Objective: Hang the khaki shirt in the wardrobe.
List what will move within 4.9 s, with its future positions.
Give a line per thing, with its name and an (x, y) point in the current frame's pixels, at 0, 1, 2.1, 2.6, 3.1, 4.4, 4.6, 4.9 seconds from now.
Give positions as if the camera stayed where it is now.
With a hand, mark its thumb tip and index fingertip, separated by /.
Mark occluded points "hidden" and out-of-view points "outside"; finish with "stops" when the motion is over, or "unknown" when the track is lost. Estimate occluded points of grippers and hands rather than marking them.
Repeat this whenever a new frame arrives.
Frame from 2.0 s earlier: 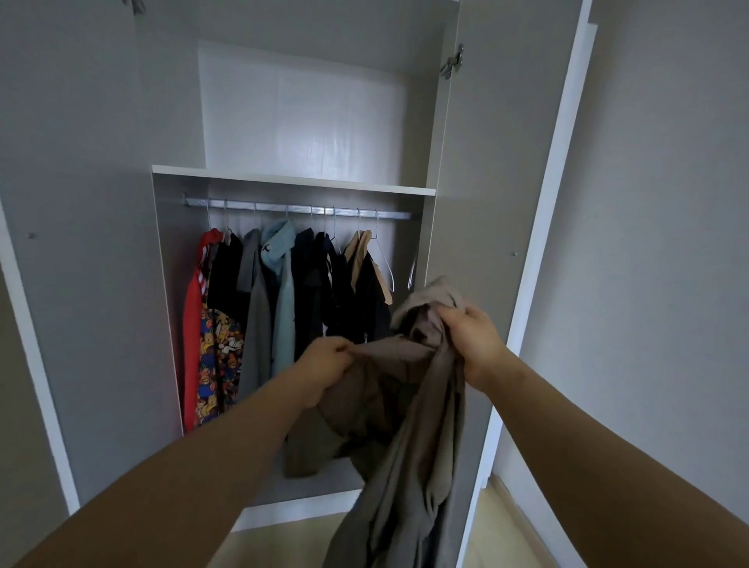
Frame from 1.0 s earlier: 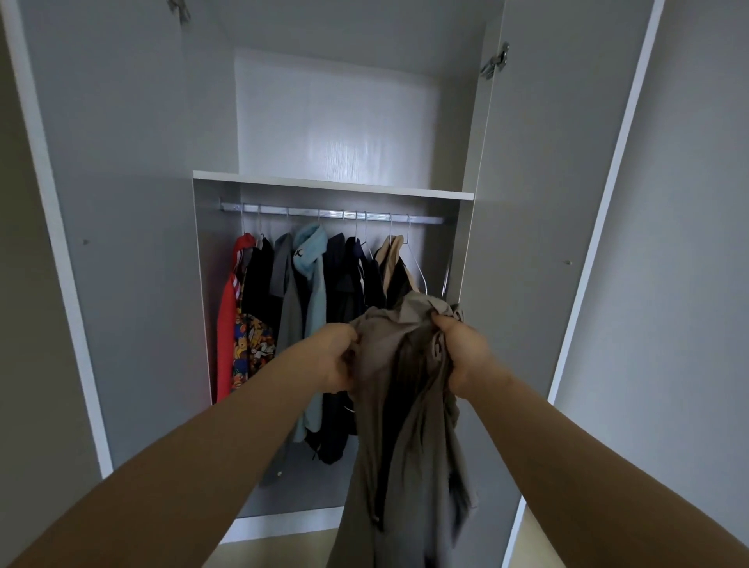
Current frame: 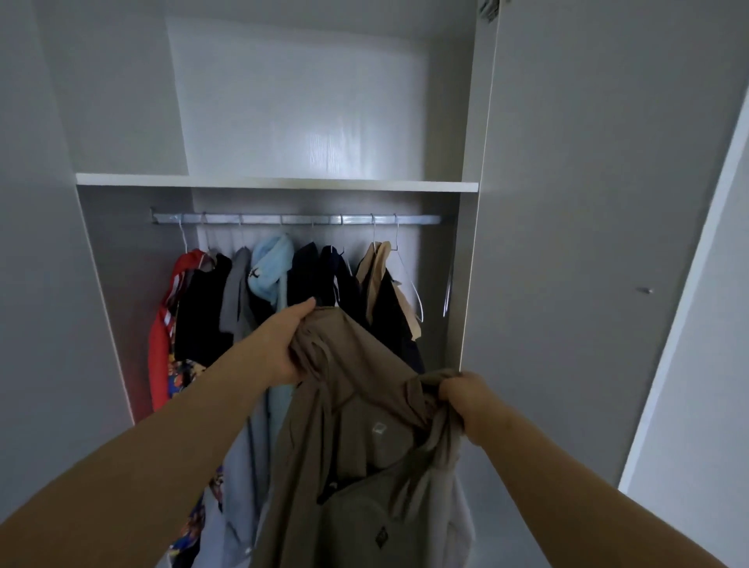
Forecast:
khaki zip-up shirt: (363, 451) (357, 315) (356, 315) (361, 347) (383, 427) (317, 436) (308, 434) (309, 444)
white wire hanger: (408, 281) (396, 264) (402, 264) (416, 292) (474, 329) (472, 426) (452, 425) (440, 419)
left hand: (323, 300)/(337, 324) (347, 236)/(355, 246) (343, 241)/(351, 251) (355, 256)/(366, 266) (367, 284)/(376, 294) (309, 276)/(316, 289) (313, 278)/(322, 291) (290, 285)/(295, 293)
right hand: (439, 390)/(434, 388) (408, 291)/(403, 293) (409, 276)/(405, 284) (424, 310)/(427, 324) (487, 377)/(515, 403) (487, 373)/(506, 402) (471, 372)/(480, 401) (462, 364)/(469, 391)

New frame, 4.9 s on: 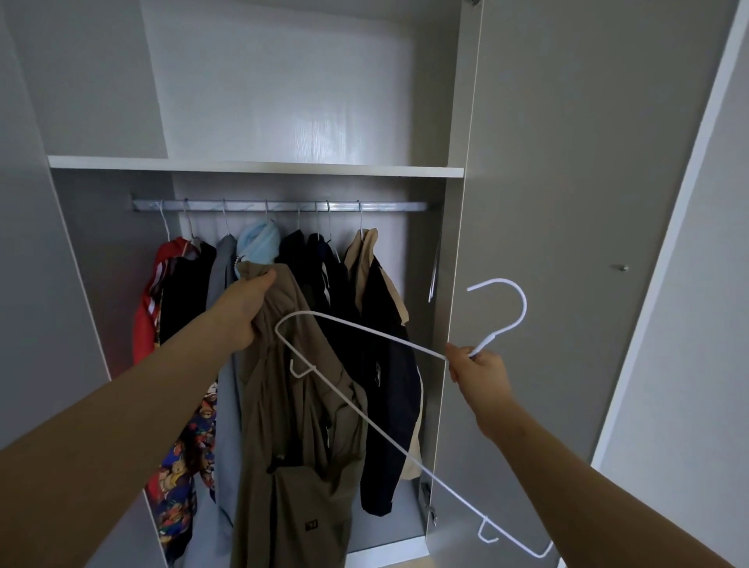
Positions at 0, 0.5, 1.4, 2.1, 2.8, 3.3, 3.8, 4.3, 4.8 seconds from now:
khaki zip-up shirt: (298, 427) (289, 431) (330, 432) (325, 440) (287, 394) (283, 416) (275, 425) (286, 428) (286, 429)
white wire hanger: (427, 398) (420, 401) (403, 402) (406, 324) (370, 267) (283, 299) (263, 302) (278, 319) (274, 315)
left hand: (276, 270)/(281, 278) (280, 279)/(283, 286) (363, 292)/(380, 294) (368, 301)/(368, 298) (316, 236)/(317, 229) (226, 261)/(225, 258) (190, 270)/(192, 263) (211, 279)/(208, 278) (202, 283)/(205, 272)
right hand: (448, 346)/(455, 371) (435, 347)/(440, 372) (398, 350)/(406, 374) (424, 321)/(440, 333) (414, 394)/(401, 387) (435, 336)/(433, 327) (433, 318)/(433, 321) (444, 315)/(446, 318) (448, 328)/(453, 331)

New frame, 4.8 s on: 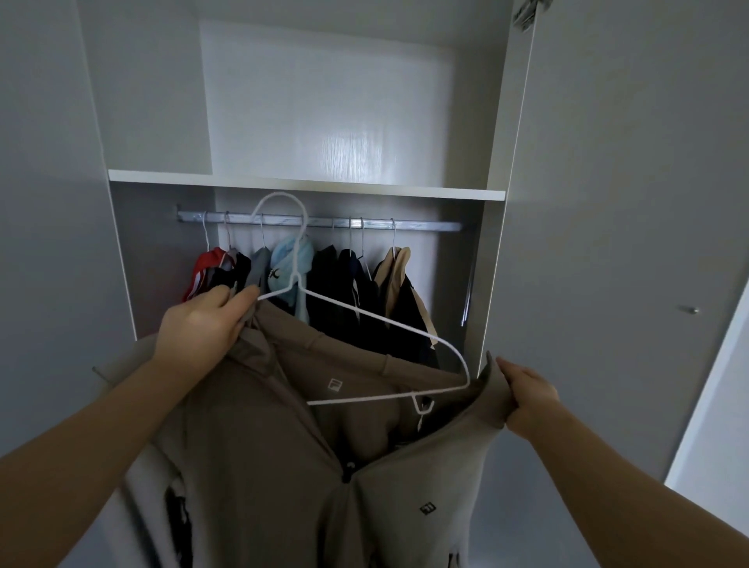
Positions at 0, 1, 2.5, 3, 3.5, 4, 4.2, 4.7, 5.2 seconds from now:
khaki zip-up shirt: (316, 457) (332, 473) (303, 459) (317, 456) (322, 455) (348, 466) (356, 461) (375, 473) (411, 494)
white wire hanger: (310, 336) (330, 374) (327, 308) (323, 303) (311, 344) (363, 336) (363, 332) (398, 358) (435, 372)
left hand: (244, 301)/(247, 290) (277, 330)/(283, 328) (272, 293)/(279, 279) (263, 290)/(274, 278) (254, 307)/(258, 300) (322, 333)/(328, 329) (325, 342)/(327, 333) (336, 330)/(348, 325) (362, 369)/(364, 350)
right hand: (487, 359)/(492, 363) (508, 367)/(514, 371) (460, 431)/(448, 435) (459, 432)/(462, 415) (480, 394)/(474, 388) (406, 344)/(408, 333) (448, 320)/(426, 316) (429, 347)/(451, 387) (468, 365)/(477, 402)

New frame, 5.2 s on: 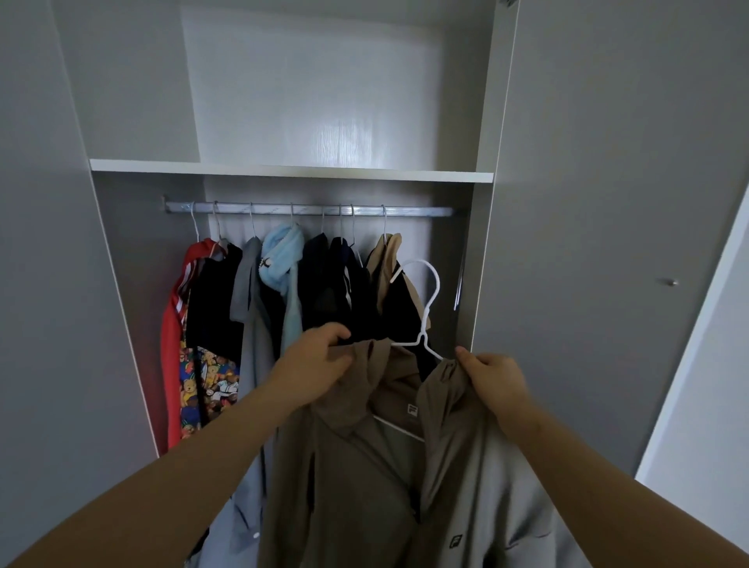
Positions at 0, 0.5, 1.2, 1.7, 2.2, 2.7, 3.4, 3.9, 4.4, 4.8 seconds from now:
khaki zip-up shirt: (398, 468) (425, 469) (492, 492) (500, 460) (480, 400) (462, 351) (447, 356) (439, 350) stops
white wire hanger: (419, 349) (458, 367) (529, 366) (479, 312) (425, 256) (418, 219) (410, 232) (420, 244) hidden hidden
left hand: (350, 350)/(352, 332) (389, 315)/(395, 302) (411, 344)/(426, 347) (421, 314)/(432, 311) (402, 277)/(399, 266) (393, 272)/(393, 278) (402, 287)/(404, 285) (422, 359)/(427, 359) outside outside
right hand: (455, 345)/(464, 380) (489, 365)/(494, 397) (545, 398)/(542, 407) (507, 349)/(500, 354) (444, 293)/(441, 293) (430, 238)/(433, 241) (435, 278)/(434, 279) (447, 368)/(445, 366) outside outside

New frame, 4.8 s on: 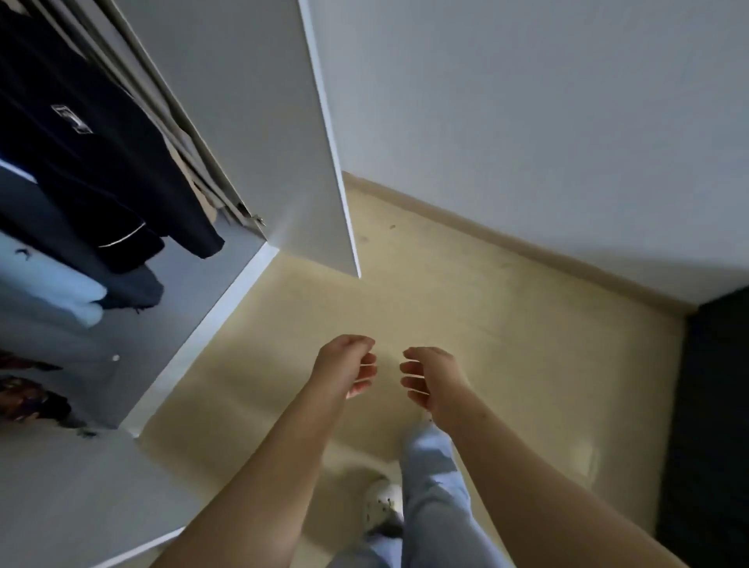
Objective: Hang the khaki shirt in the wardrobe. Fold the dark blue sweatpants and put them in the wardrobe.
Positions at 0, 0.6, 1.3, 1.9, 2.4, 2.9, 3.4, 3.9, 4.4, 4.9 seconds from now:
left hand: (371, 341)/(374, 343) outside outside unknown
right hand: (405, 357)/(402, 357) outside outside unknown

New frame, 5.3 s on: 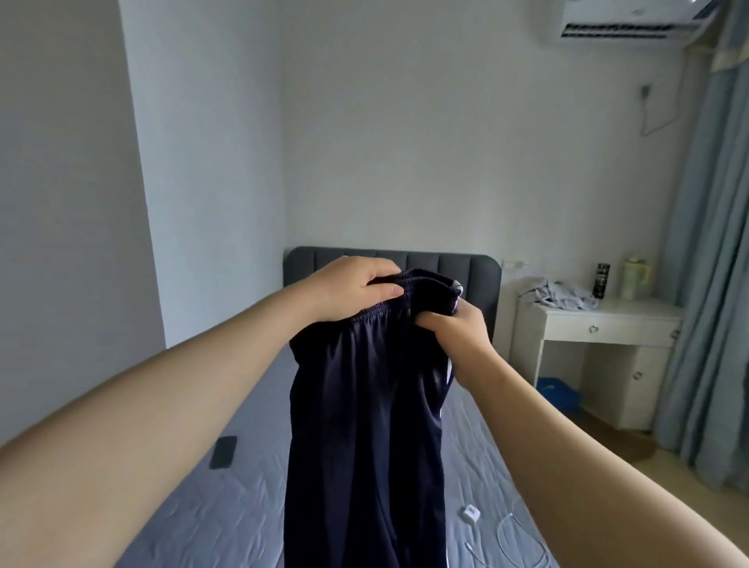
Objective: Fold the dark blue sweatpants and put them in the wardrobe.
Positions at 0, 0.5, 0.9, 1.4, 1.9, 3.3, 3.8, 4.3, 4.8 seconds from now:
dark blue sweatpants with white side stripes: (369, 416) (375, 375) (392, 330) (382, 368) (406, 403) (381, 374) (366, 386) (362, 365) (346, 326)
left hand: (401, 287)/(402, 294) (338, 291)/(349, 258) (323, 219)/(326, 207) (324, 249)/(330, 260) (369, 281)/(369, 284) (316, 274)/(349, 225) (316, 288)/(327, 270) (325, 249)/(323, 237) (295, 203)/(291, 187)
right hand: (413, 321)/(413, 305) (439, 251)/(442, 241) (486, 189)/(495, 180) (486, 244)/(463, 263) (455, 286)/(462, 291) (384, 241)/(393, 244) (396, 281)/(396, 283) (391, 259)/(389, 262) (378, 222)/(376, 215)

